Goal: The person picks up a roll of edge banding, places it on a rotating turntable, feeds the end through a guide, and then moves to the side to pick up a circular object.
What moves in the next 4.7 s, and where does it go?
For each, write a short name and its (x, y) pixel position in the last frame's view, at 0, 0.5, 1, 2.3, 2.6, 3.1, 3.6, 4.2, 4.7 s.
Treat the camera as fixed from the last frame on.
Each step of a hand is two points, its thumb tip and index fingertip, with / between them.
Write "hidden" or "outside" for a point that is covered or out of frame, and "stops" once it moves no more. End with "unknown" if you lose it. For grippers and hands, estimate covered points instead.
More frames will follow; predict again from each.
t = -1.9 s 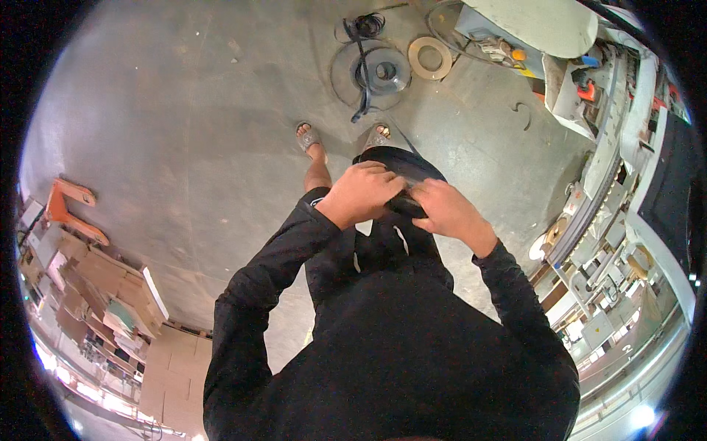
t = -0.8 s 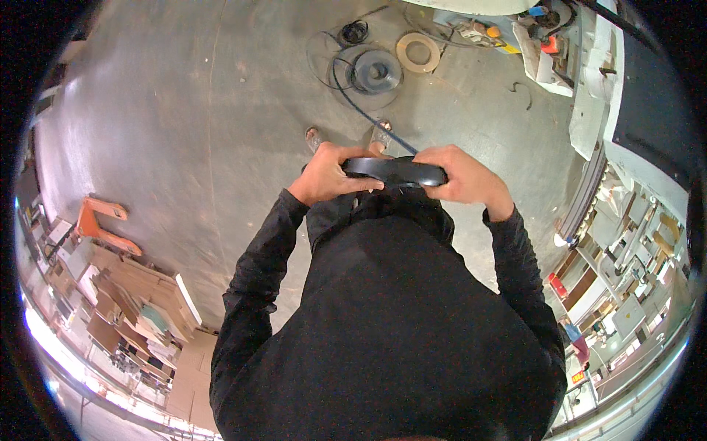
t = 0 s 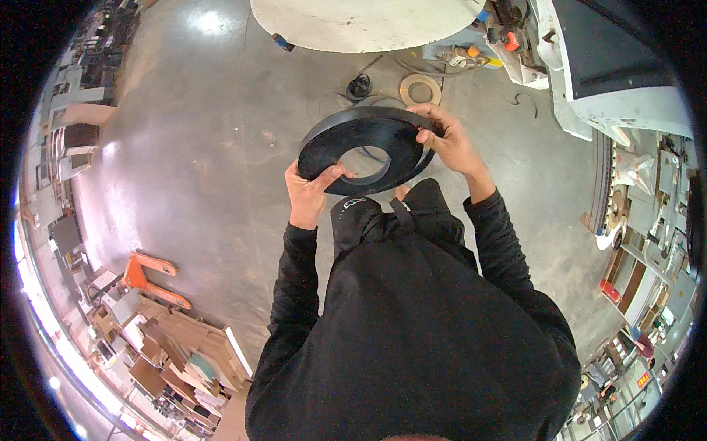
black edge banding roll: (366, 152) (366, 163) (362, 152) (344, 77) (344, 48) outside outside outside outside
left hand: (342, 168)/(337, 157) (348, 175)/(335, 163) (346, 159)/(334, 148) (317, 92)/(312, 94) (318, 52)/(311, 53) outside outside outside outside
right hand: (410, 137)/(403, 116) (398, 151)/(388, 124) (399, 117)/(389, 110) (397, 94)/(393, 80) (417, 57)/(405, 59) (385, 5)/(392, 4) outside outside outside

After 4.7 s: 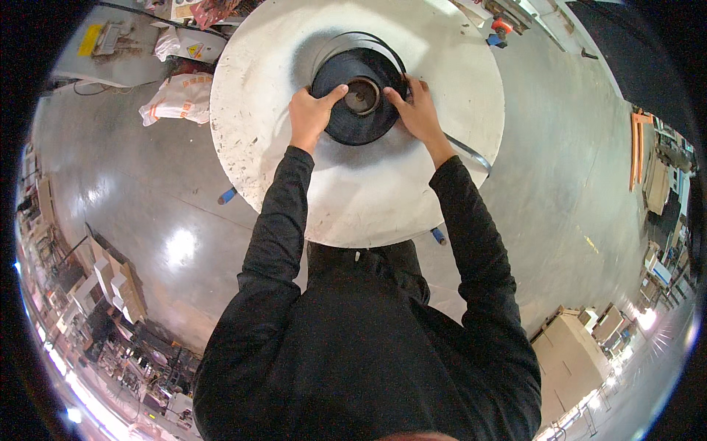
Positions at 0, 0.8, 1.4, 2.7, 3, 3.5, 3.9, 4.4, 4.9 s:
black edge banding roll: (358, 96) (356, 98) (357, 97) (361, 98) (357, 98) (359, 98) (359, 98) (358, 94) (390, 177)
left hand: (344, 89)/(323, 93) (343, 88)/(322, 81) (341, 90)/(326, 85) (344, 90)/(324, 82) (340, 92)/(316, 84) (337, 94)/(310, 81) (338, 94)/(312, 83) (334, 88)/(308, 74) (373, 175)/(355, 161)
right hand: (383, 91)/(403, 74) (373, 90)/(399, 81) (375, 89)/(395, 79) (377, 91)/(385, 81) (371, 92)/(389, 74) (377, 93)/(396, 82) (379, 91)/(398, 74) (376, 87)/(400, 71) (411, 167)/(421, 148)

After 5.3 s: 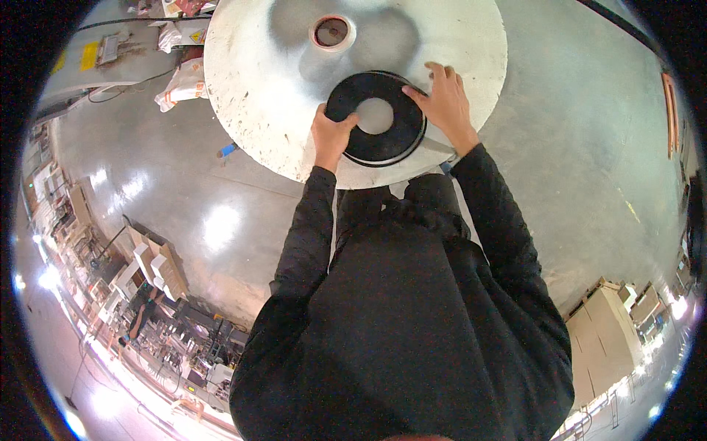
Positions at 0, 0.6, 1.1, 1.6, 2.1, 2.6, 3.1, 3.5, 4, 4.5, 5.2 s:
left hand: (354, 115)/(339, 109) (342, 101)/(312, 96) (383, 126)/(377, 123) (383, 125)/(380, 122) (385, 132)/(382, 126) (366, 139)/(372, 134) (377, 139)/(386, 133) (384, 132)/(390, 130) (394, 138)/(398, 133) (407, 125)/(400, 115) (389, 141)/(389, 126)
right hand: (405, 88)/(426, 66) (392, 67)/(400, 64) (390, 74)/(399, 69) stops

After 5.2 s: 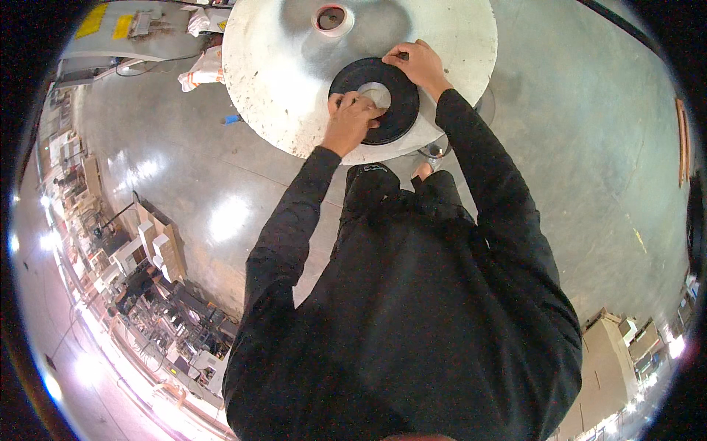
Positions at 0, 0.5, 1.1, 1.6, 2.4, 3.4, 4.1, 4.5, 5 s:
left hand: (379, 126)/(379, 111) (379, 116)/(379, 108) (365, 124)/(370, 117) (362, 118)/(366, 115) (391, 106)/(384, 99) (384, 104)/(379, 102) (361, 99)/(354, 98) (393, 93)/(382, 98) (386, 95)/(378, 99)

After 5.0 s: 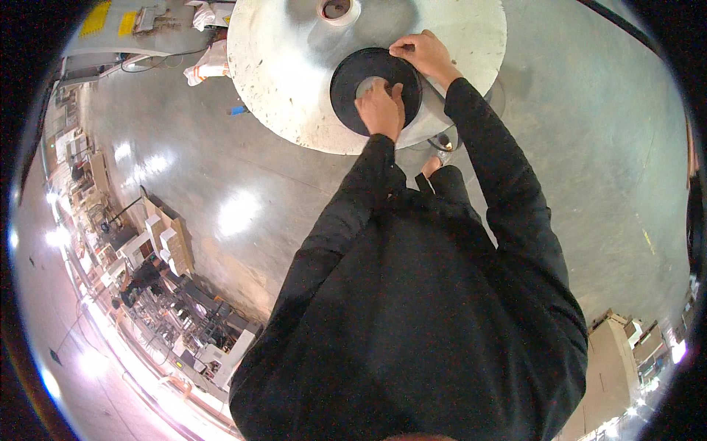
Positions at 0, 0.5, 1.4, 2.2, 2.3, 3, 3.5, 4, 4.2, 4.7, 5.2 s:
left hand: (397, 83)/(388, 87) (405, 88)/(390, 84) (387, 111)/(388, 94) (384, 88)/(370, 84) (391, 78)/(375, 76) (381, 112)/(385, 102) (369, 110)/(373, 103) (359, 104)/(362, 96) (395, 88)/(385, 84) (390, 91)/(383, 84) (412, 128)/(395, 99)

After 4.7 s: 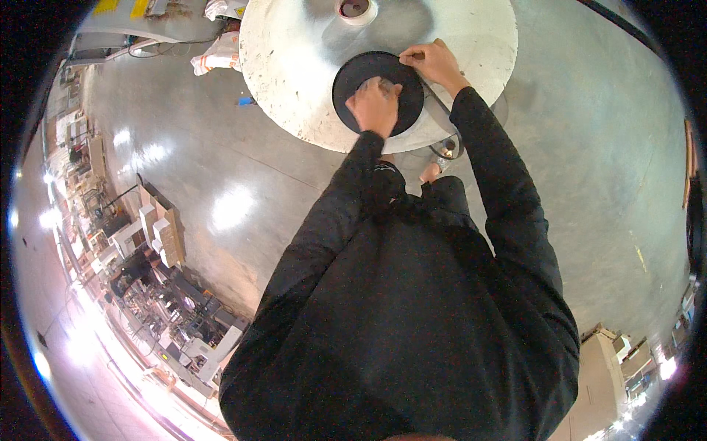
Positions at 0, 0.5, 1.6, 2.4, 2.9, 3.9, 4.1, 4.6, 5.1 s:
black edge banding roll: (378, 94) (378, 94) (360, 17) (368, 16) (371, 19) (362, 15) stops
left hand: (394, 92)/(387, 84) (414, 130)/(399, 100) (401, 46)/(384, 20) (409, 40)/(390, 19) (416, 67)/(401, 53) (327, 146)/(323, 111) (337, 141)/(332, 110) (400, 160)/(395, 124) (381, 125)/(380, 88)
right hand: (398, 61)/(403, 56) (401, 60)/(405, 60) (377, 1)/outside (384, 1)/outside (427, 28)/(436, 24) (433, 46)/(439, 41) (444, 52)/(449, 48) (493, 47)/(499, 38) (506, 37)/(510, 35)

